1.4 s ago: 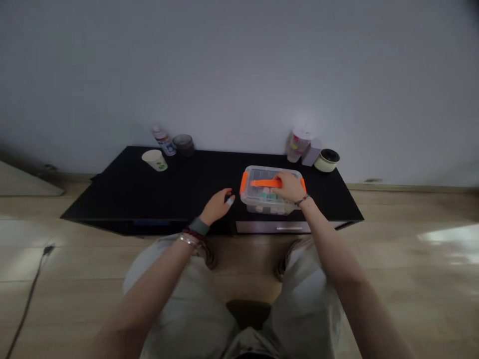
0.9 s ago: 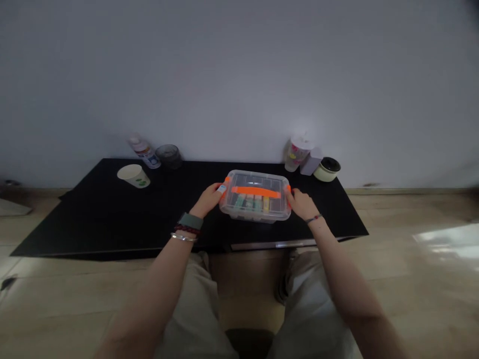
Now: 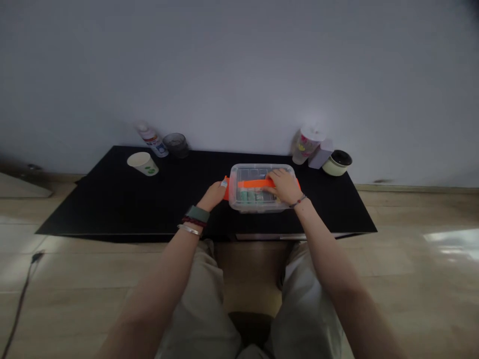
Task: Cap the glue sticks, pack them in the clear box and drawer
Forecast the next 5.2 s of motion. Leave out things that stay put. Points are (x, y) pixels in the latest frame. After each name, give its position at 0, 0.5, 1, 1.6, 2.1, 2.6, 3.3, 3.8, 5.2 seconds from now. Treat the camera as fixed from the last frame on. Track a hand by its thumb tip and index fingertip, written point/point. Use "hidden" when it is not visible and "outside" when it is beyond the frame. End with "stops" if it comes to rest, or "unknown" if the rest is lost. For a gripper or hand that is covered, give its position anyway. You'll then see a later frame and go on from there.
clear plastic box with orange latches: (262, 193) (266, 193) (253, 186) (235, 176) (236, 175) (217, 172) (220, 175) stops
clear lid with orange handle: (263, 185) (267, 187) (312, 168) (303, 192) stops
green and white glue stick: hidden hidden (260, 187) (260, 187) (257, 177) (254, 162) (255, 223) (254, 214) hidden
white glue stick cap: hidden hidden (258, 182) (258, 182) (260, 169) (262, 150) (265, 211) (275, 195) hidden
left hand: (226, 181)/(230, 192) (236, 184)/(237, 191) unknown
right hand: (261, 185)/(266, 181) (268, 186)/(271, 184) (310, 167)/(311, 175) (294, 170)/(296, 166) (238, 178)/(238, 177) (251, 160)/(258, 146) (265, 196)/(275, 203) (272, 196)/(275, 192) unknown

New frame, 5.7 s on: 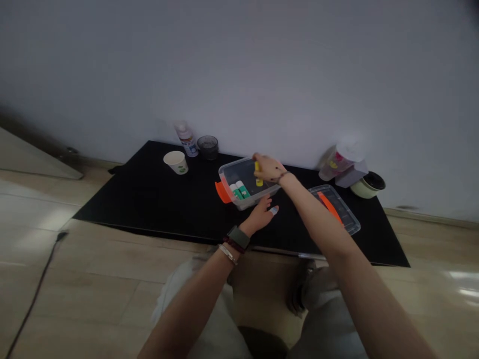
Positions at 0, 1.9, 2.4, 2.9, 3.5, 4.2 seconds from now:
green and white glue stick: (243, 190) (243, 190) (243, 190) (255, 169) (289, 232) (286, 238)
yellow glue stick: (258, 174) hidden hidden hidden (348, 244) (348, 244)
yellow glue stick cap: (257, 166) (313, 210) stops
white glue stick cap: (239, 184) (239, 184) (239, 184) (248, 163) (294, 224) hidden
right hand: (259, 167)/(260, 160) (316, 203)/(315, 202) (240, 181)/(241, 174) (264, 169)/(268, 163) (293, 221)/(295, 224) unknown

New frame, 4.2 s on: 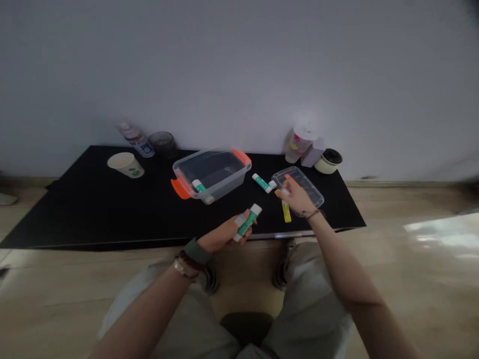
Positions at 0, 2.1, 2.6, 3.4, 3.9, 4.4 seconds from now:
green and white glue stick: (248, 222) (242, 196) stops
green and white glue stick: (201, 189) (263, 210) (261, 221) (250, 204) (249, 201) (250, 199)
yellow glue stick: (287, 211) (287, 211) (287, 211) (287, 210) (274, 191) (273, 192)
white glue stick cap: (197, 183) (265, 193) hidden hidden (262, 197) (262, 197)
left hand: (250, 214)/(252, 229) (259, 200)/(263, 212) (264, 218)/(265, 238) (254, 210)/(247, 208) (249, 207)/(243, 201) (250, 206)/(246, 197)

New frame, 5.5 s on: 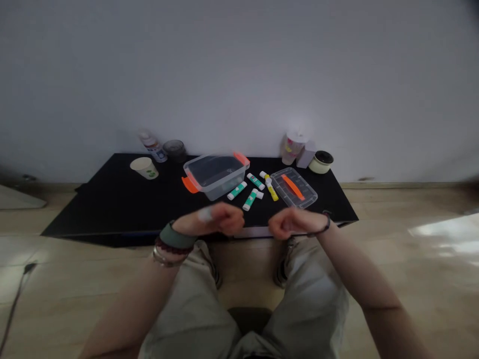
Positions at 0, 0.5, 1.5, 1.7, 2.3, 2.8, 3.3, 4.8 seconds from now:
white glue stick cap: (260, 194) (260, 194) (260, 194) (259, 195) (266, 186) (266, 181) (262, 191) hidden
left hand: (229, 201)/(220, 223) (226, 175)/(229, 193) (250, 189)/(242, 194) (249, 198)/(245, 197) (254, 200)/(252, 199) (259, 194)/(257, 195) (258, 191)/(258, 201) (262, 197)/(259, 206)
right hand: (290, 208)/(287, 237) (282, 173)/(279, 193) (264, 186)/(268, 190) (262, 195)/(262, 191) (264, 187)/(264, 183) (264, 182)/(264, 182) (264, 184)/(262, 190) (259, 187)/(262, 197)

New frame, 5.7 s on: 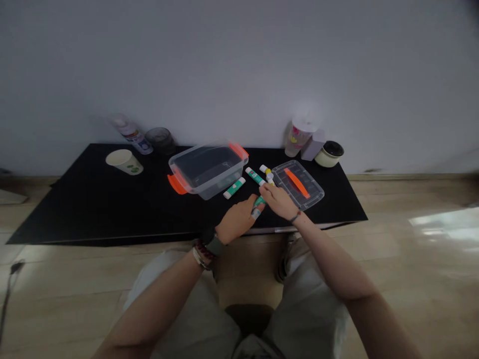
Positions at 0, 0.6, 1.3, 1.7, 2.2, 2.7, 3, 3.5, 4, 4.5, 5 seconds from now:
green and white glue stick: (234, 187) (234, 187) (234, 187) (234, 187) (234, 187) (238, 185) (243, 185) (249, 188) (250, 191) (250, 191) (249, 200)
green and white glue stick: (258, 206) (202, 161) (200, 177) (199, 184) stops
white glue stick cap: (270, 177) (270, 177) (270, 177) (270, 177) (270, 177) (270, 177) (270, 176) (268, 167) (271, 173) (265, 175) (263, 187)
white glue stick cap: hidden (191, 151) hidden hidden (193, 177) stops
left hand: (262, 206)/(259, 207) (205, 161)/(186, 139) (209, 181)/(203, 179) (206, 169)/(203, 163) (232, 192)/(233, 186) (239, 192)/(235, 186) (244, 191)/(240, 189) (253, 189)/(250, 189) (253, 187)/(252, 192) (248, 182)/(256, 195) (250, 187)/(258, 205)
right hand: (259, 189)/(263, 197) (257, 193)/(253, 188) (251, 203)/(248, 195) (255, 198)/(254, 192) (279, 184)/(279, 183) (274, 177)/(273, 172) (269, 176)/(269, 171) (270, 166)/(269, 163) (272, 166)/(265, 167) (265, 177)/(264, 170) (264, 186)/(262, 182)

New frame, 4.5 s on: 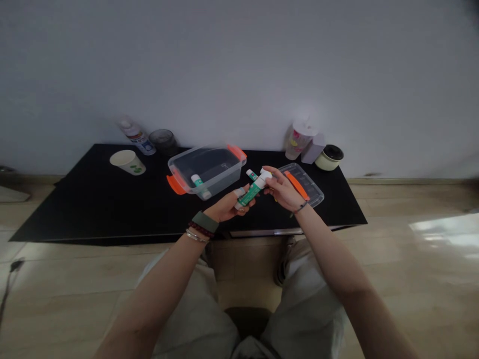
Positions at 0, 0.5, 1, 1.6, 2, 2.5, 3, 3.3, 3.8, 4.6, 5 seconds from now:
green and white glue stick: (251, 192) (250, 201) (256, 203) (253, 210) (256, 205) (256, 205) (256, 206) (254, 202) (206, 151) (207, 186) hidden
white glue stick cap: (266, 177) (263, 188) (265, 194) hidden hidden hidden hidden hidden (199, 137) hidden hidden
left hand: (249, 184)/(257, 197) (251, 189)/(258, 206) (263, 201)/(258, 211) (261, 203)/(261, 213) (265, 205)/(258, 210) (264, 205)/(257, 209) (263, 208)/(259, 211) (261, 207)/(261, 196) (213, 151)/(205, 131) (211, 181)/(205, 177) (228, 161)/(227, 152)
right hand: (266, 179)/(264, 172) (264, 188)/(263, 184) (261, 183)/(261, 192) (259, 188)/(261, 199) (261, 185)/(262, 196) (261, 185)/(261, 195) (261, 187)/(261, 195) (255, 189)/(257, 191) (259, 190)/(257, 174) (255, 192)/(254, 178) (272, 177)/(273, 169)

